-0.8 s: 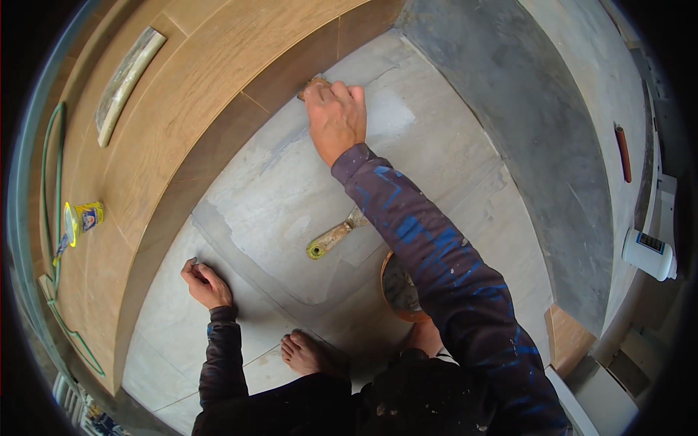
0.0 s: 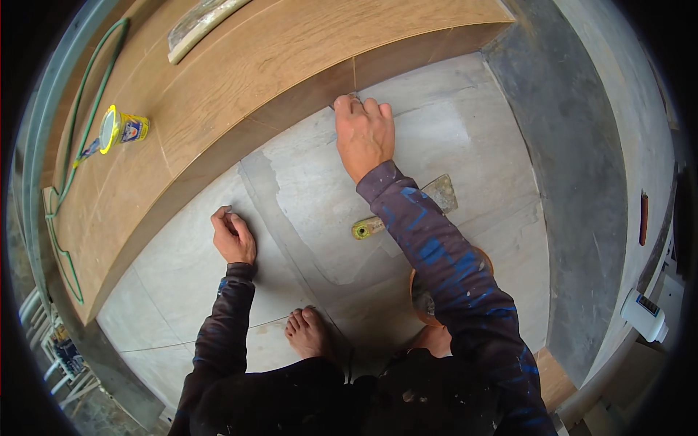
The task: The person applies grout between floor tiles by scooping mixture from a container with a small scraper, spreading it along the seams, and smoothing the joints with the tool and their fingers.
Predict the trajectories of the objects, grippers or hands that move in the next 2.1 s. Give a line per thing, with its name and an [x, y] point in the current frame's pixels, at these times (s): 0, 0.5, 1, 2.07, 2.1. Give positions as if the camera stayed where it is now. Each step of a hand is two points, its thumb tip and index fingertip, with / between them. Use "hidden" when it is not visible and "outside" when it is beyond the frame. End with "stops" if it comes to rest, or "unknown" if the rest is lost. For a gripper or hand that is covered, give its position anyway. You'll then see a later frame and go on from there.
small grout scraper: [347, 100] [415, 118] [412, 102] [419, 202] [442, 202]
left hand: [232, 215]/[227, 209] [232, 228]/[227, 220] [237, 223]/[232, 216] [316, 241]/[314, 220] [339, 221]/[344, 197]
right hand: [346, 115]/[347, 110] [414, 125]/[421, 112] [416, 113]/[415, 102] [408, 207]/[414, 200] [433, 209]/[438, 201]

